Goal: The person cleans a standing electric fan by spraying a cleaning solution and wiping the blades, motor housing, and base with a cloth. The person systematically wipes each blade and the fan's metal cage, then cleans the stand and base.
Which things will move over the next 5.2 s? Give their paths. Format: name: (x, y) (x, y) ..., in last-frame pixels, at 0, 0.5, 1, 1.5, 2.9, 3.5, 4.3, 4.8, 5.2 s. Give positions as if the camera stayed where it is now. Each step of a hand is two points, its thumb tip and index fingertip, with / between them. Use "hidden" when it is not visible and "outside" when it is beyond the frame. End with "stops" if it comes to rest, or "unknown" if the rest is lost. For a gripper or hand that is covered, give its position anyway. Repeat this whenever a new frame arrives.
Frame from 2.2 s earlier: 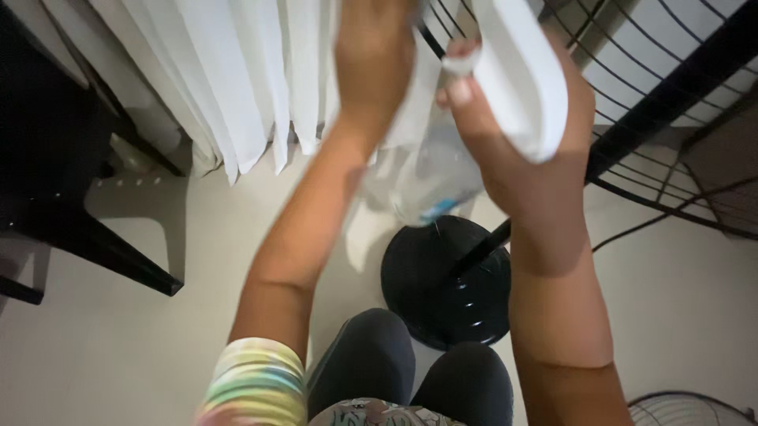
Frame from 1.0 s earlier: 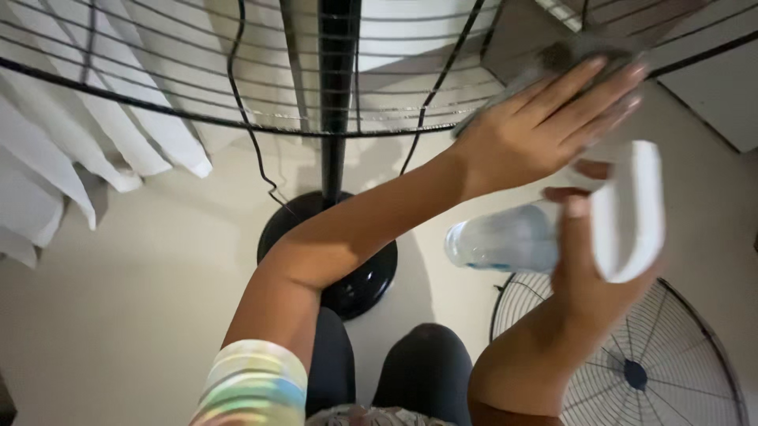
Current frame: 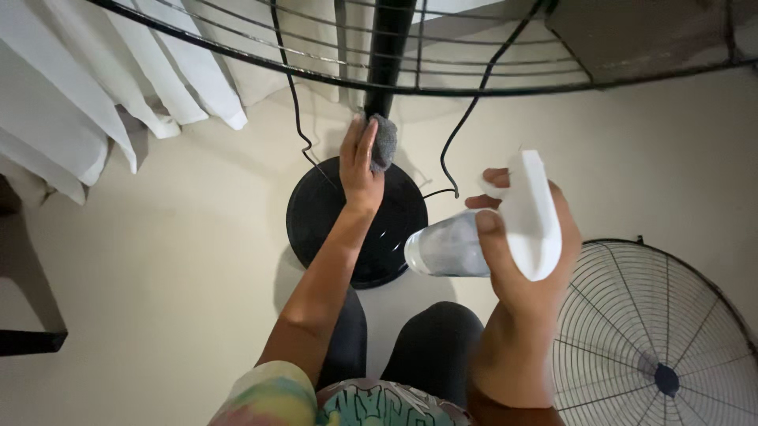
clear spray bottle with white trigger head: (476, 234) (415, 226) (415, 244) (403, 247) (381, 245) (371, 254) (370, 252) (370, 252) (367, 257)
gray cleaning cloth: (381, 143) (374, 168) (365, 218) (350, 245) (315, 251) (339, 271) (306, 238) (299, 219) (314, 253)
left hand: (379, 148)/(375, 121) (379, 169)/(359, 145) (368, 225)/(355, 211) (365, 260)/(355, 240) (324, 264)/(316, 249) (348, 287)/(339, 275) (317, 255)/(310, 240) (302, 229)/(302, 222) (331, 258)/(326, 258)
right hand: (482, 212)/(510, 168) (409, 200)/(417, 181) (403, 222)/(408, 203) (391, 229)/(397, 209) (367, 230)/(371, 212) (351, 236)/(355, 216) (352, 237)/(356, 221) (350, 238)/(354, 220) (345, 240)/(349, 224)

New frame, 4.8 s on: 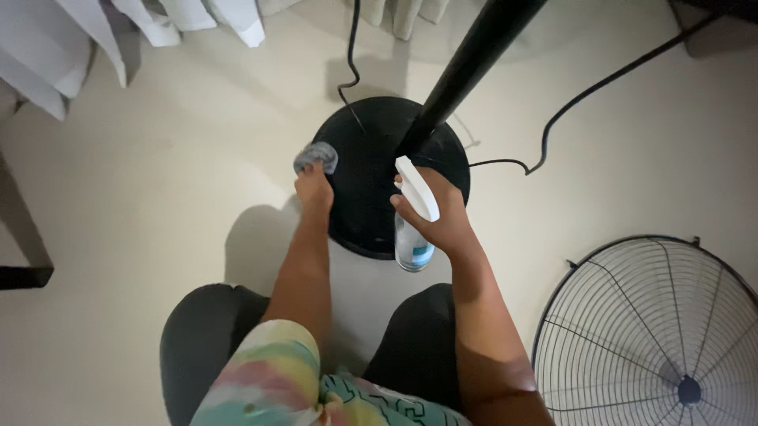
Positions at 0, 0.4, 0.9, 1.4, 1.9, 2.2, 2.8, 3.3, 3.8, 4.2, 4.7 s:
clear spray bottle with white trigger head: (415, 220) (407, 224) (417, 218) (442, 211) (443, 214) (438, 215) (444, 216) (443, 210) (456, 207) stops
gray cleaning cloth: (316, 159) (329, 200) (340, 169) (409, 216) (384, 194) (381, 188) (364, 171) (383, 175) (422, 214) (398, 228) (391, 226)
left hand: (319, 171)/(319, 163) (347, 208)/(341, 207) (342, 173)/(334, 166) (413, 230)/(412, 217) (384, 206)/(381, 206) (386, 202)/(388, 189) (374, 184)/(372, 167) (386, 197)/(389, 177) (437, 229)/(434, 222) (401, 245)/(405, 237) (395, 251)/(399, 233)
right hand: (394, 200)/(400, 179) (385, 201)/(391, 181) (393, 193)/(401, 170) (423, 195)/(427, 170) (428, 198)/(432, 177) (423, 200)/(425, 178) (424, 200)/(428, 176) (426, 195)/(430, 171) (441, 190)/(447, 170) (436, 189)/(441, 167) (443, 184)/(449, 163)

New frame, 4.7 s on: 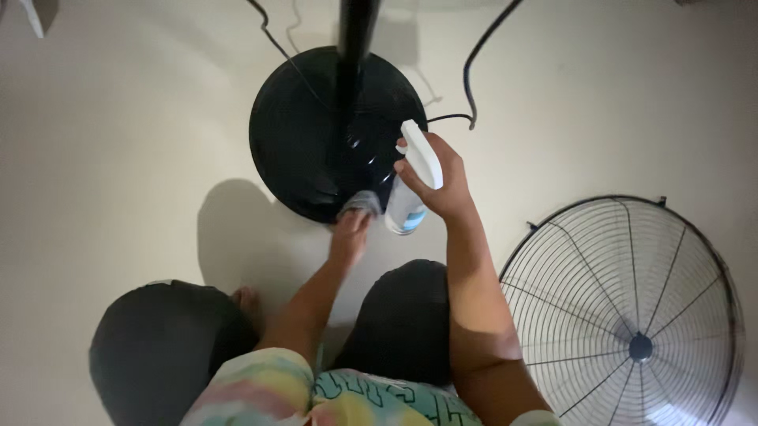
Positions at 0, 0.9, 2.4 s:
clear spray bottle with white trigger head: (411, 183) (426, 195) (424, 194)
gray cleaning cloth: (361, 205) (311, 152) (376, 188)
left hand: (367, 230)/(370, 212) (321, 162)/(320, 158) (374, 213)/(385, 196)
right hand: (398, 165)/(404, 141) (410, 175)/(413, 155) (408, 177)/(412, 153)

